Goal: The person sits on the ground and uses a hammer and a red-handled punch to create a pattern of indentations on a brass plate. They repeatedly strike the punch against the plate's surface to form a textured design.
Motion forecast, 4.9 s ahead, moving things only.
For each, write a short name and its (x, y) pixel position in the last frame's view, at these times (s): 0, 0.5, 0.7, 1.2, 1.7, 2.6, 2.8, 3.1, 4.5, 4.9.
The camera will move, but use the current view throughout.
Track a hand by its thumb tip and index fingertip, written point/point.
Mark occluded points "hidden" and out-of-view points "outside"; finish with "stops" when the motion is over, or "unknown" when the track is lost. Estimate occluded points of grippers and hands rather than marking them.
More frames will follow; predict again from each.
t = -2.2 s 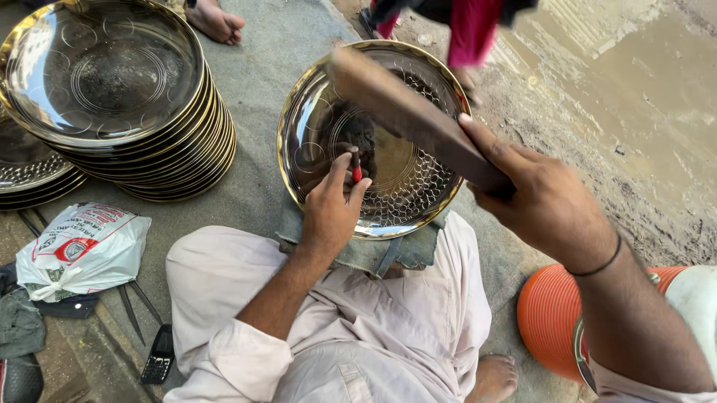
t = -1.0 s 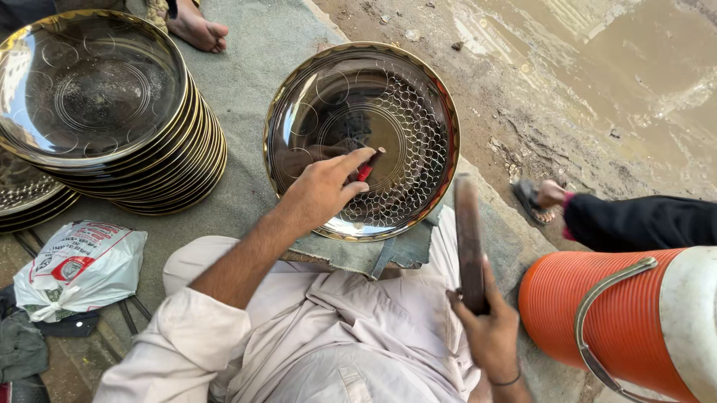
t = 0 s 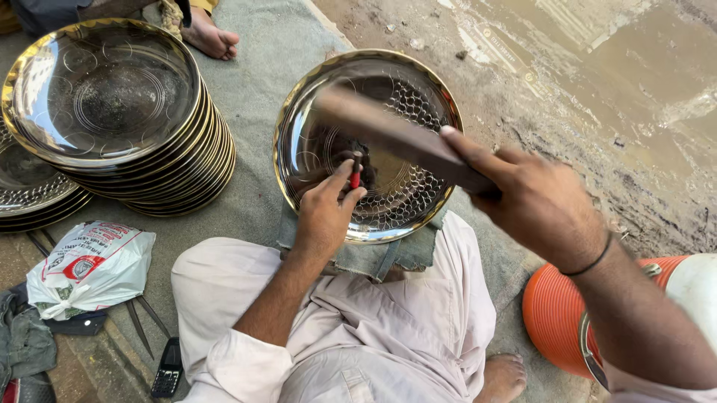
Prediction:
wooden mallet stick: (431, 151) (462, 271) (455, 281) (477, 193) (454, 179) (468, 252) (462, 304) (497, 289) (474, 219) (494, 284)
red-handled punch: (356, 176) (387, 206) (387, 205) (362, 177) (332, 188) (387, 201) (387, 224) (369, 174) (393, 191) (408, 220)
left hand: (364, 191)/(352, 163) (376, 220)/(399, 200) (376, 218)/(397, 201) (367, 195)/(363, 159) (347, 194)/(328, 184) (377, 216)/(395, 190) (375, 233)/(401, 221) (373, 190)/(376, 154) (388, 208)/(399, 174) (394, 226)/(422, 215)
right hand: (460, 199)/(440, 136) (454, 305)/(486, 261) (444, 316)/(473, 276) (469, 252)/(485, 195) (447, 201)/(412, 146) (474, 298)/(491, 247) (445, 331)/(471, 293) (460, 302)/(487, 292) (449, 250)/(467, 236) (462, 304)/(483, 290)

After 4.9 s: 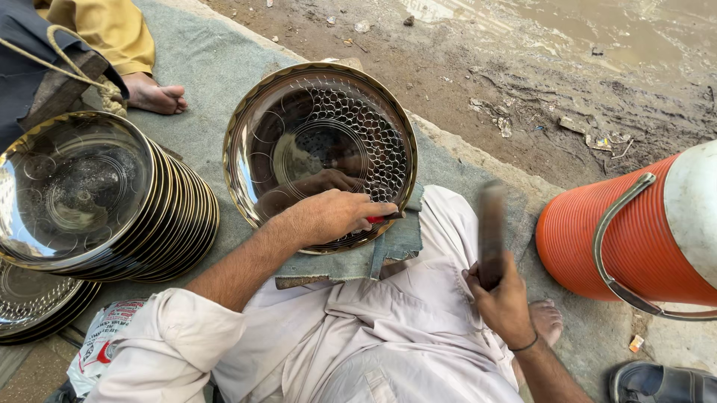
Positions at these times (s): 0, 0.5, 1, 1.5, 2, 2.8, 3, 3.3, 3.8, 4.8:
wooden mallet stick: (491, 249) (442, 202) (351, 137) (446, 168) (471, 281) (465, 246) (463, 214) (414, 129) (461, 180) (480, 213)
red-handled punch: (380, 218) (322, 203) (320, 206) (359, 189) (382, 235) (383, 212) (368, 197) (337, 193) (366, 192) (376, 194)
left hand: (368, 229)/(393, 208) (339, 208)/(313, 187) (336, 208)/(309, 193) (364, 205)/(356, 176) (370, 242)/(393, 230) (379, 224)/(395, 197) (374, 211)/(375, 177) (353, 203)/(333, 180) (370, 209)/(364, 176) (379, 207)/(385, 171)
right hand: (466, 278)/(482, 258) (460, 219)/(454, 193) (351, 151)/(329, 133) (467, 195)/(463, 166) (472, 296)/(482, 273) (477, 272)/(483, 242) (478, 237)/(473, 209) (434, 166)/(425, 114) (481, 218)/(466, 163) (483, 246)/(476, 194)

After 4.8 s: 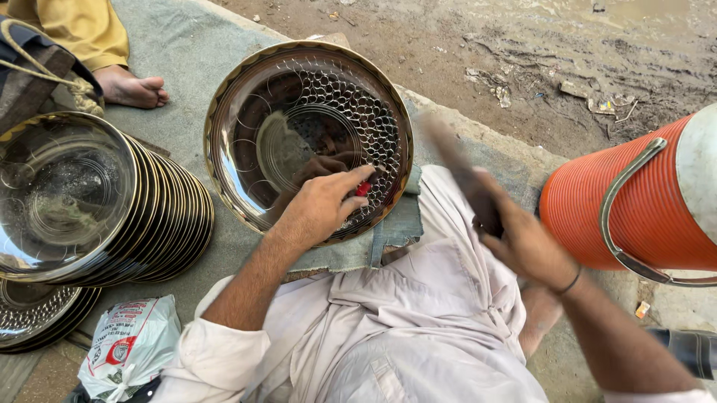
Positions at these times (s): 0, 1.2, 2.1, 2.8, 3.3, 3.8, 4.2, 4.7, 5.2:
wooden mallet stick: (476, 196) (494, 201) (428, 131) (454, 105) (466, 156) (493, 238) (497, 220) (429, 130) (355, 147)
red-handled punch: (365, 187) (364, 178) (340, 182) (324, 190) (351, 174) (381, 194) (377, 195) (329, 183) (312, 202)
left hand: (369, 200)/(372, 161) (370, 195)/(365, 156) (353, 195)/(334, 163) (342, 189)/(320, 183) (362, 188)/(348, 153) (372, 204)/(397, 180) (372, 204)/(397, 184) (341, 192)/(320, 161) (330, 200)/(308, 199)
right hand: (481, 230)/(470, 177) (498, 243)/(491, 177) (461, 167)/(425, 121) (419, 116)/(334, 105) (497, 189)/(464, 128) (484, 273)/(501, 219) (485, 255)/(491, 209) (454, 149)/(399, 100) (393, 145)/(318, 133)

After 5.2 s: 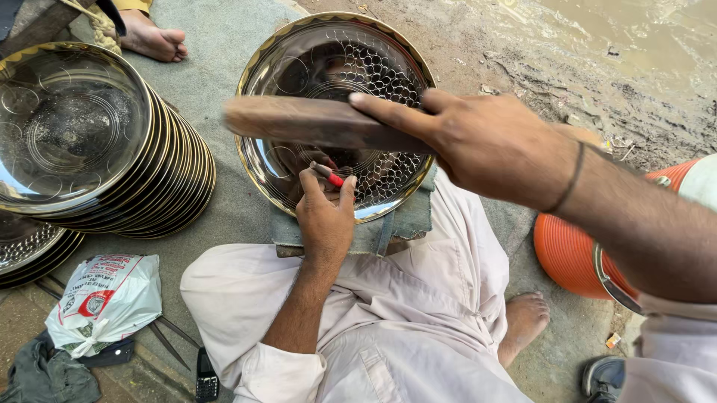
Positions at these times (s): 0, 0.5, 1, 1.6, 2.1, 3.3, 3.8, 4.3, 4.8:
wooden mallet stick: (403, 128) (498, 210) (501, 235) (481, 242) (492, 222) (424, 157) (518, 175) (514, 224) (501, 192)
red-handled punch: (334, 178) (391, 169) (394, 183) (395, 182) (387, 172) (291, 170) (303, 190) (393, 154) (388, 150)
brass plate with partial punched pattern: (336, 119) (342, 120) (339, 123) (337, 122) (338, 122) (343, 129) (335, 142) (342, 131) (342, 128)
left hand: (352, 180)/(331, 174) (383, 187)/(406, 153) (383, 197)/(413, 175) (385, 194)/(413, 176) (378, 183)/(398, 162) (309, 176)/(289, 152) (319, 197)/(294, 169) (392, 167)/(407, 132) (385, 163)/(396, 128)
right hand: (440, 133)/(371, 106) (485, 246)/(504, 198) (478, 267)/(505, 222) (471, 270)/(499, 229) (469, 247)/(502, 206) (418, 197)/(441, 151) (439, 208)/(467, 178) (478, 254)/(492, 245) (477, 224)/(501, 183)

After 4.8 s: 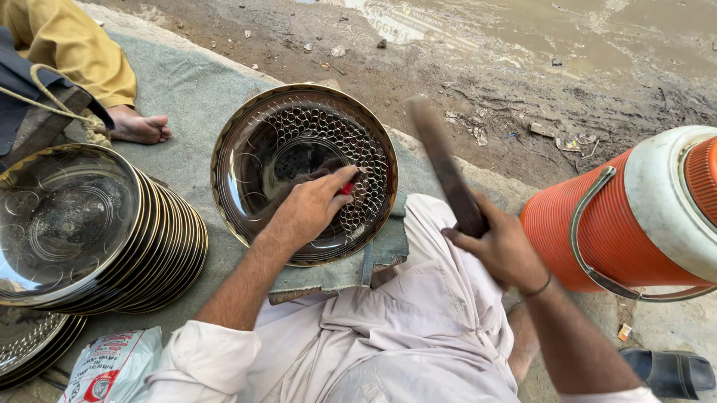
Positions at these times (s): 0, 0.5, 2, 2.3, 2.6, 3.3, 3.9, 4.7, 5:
wooden mallet stick: (462, 201) (413, 155) (463, 260) (450, 222) (422, 158) (415, 155) (466, 231) (426, 169) (374, 149)
red-handled punch: (350, 186) (317, 195) (374, 211) (357, 194) (328, 186) (342, 184) (364, 191) (333, 188) (312, 203)
brass plate with partial punched pattern: (305, 175) (307, 166) (301, 171) (303, 167) (306, 163) (307, 161) stops
left hand: (349, 197)/(353, 165) (329, 199)/(309, 184) (354, 209)/(386, 202) (356, 203)/(367, 176) (338, 195)/(323, 167) (347, 196)/(338, 161) (364, 205)/(376, 173) (342, 198)/(328, 168) (327, 204)/(302, 190)
right hand: (447, 236)/(460, 193) (406, 175)/(376, 132) (451, 290)/(467, 248) (450, 256)/(460, 214) (438, 196)/(433, 146) (447, 177)/(432, 137) (459, 266)/(471, 218) (441, 192)/(427, 142) (408, 165)/(375, 128)

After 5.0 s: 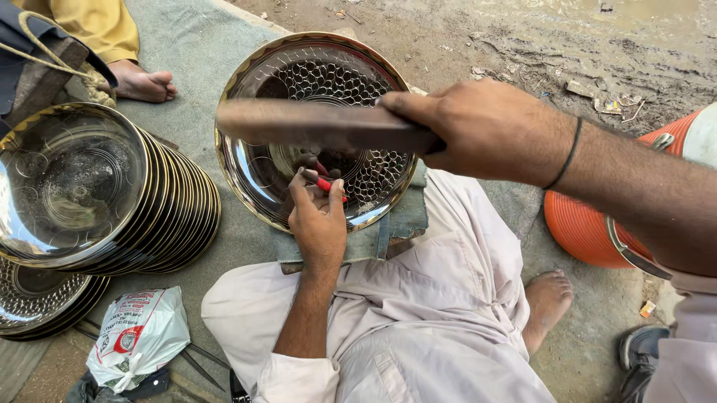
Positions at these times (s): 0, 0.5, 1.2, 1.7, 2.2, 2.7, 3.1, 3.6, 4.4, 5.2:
wooden mallet stick: (392, 129) (443, 132) (476, 253) (446, 151) (409, 133) (462, 152) (492, 252) (479, 181) (475, 128) (486, 245)
red-handled punch: (323, 184) (346, 169) (389, 194) (348, 173) (329, 185) (359, 169) (391, 198) (370, 179) (348, 178) (387, 191)
left hand: (338, 185)/(312, 170) (357, 181)/(339, 146) (381, 202)/(405, 184) (359, 181)/(345, 152) (345, 185)/(317, 167) (369, 182)/(355, 145) (382, 204)/(410, 184) (377, 190)/(379, 152) (363, 192)/(344, 158) (384, 208)/(399, 174)
right hand: (430, 148)/(394, 104) (467, 159)/(451, 113) (469, 281)/(492, 239) (466, 176)/(454, 127) (448, 159)/(418, 116) (479, 191)/(480, 140) (475, 288)/(494, 246) (476, 224)/(482, 177) (462, 152)/(448, 112) (479, 278)/(501, 240)

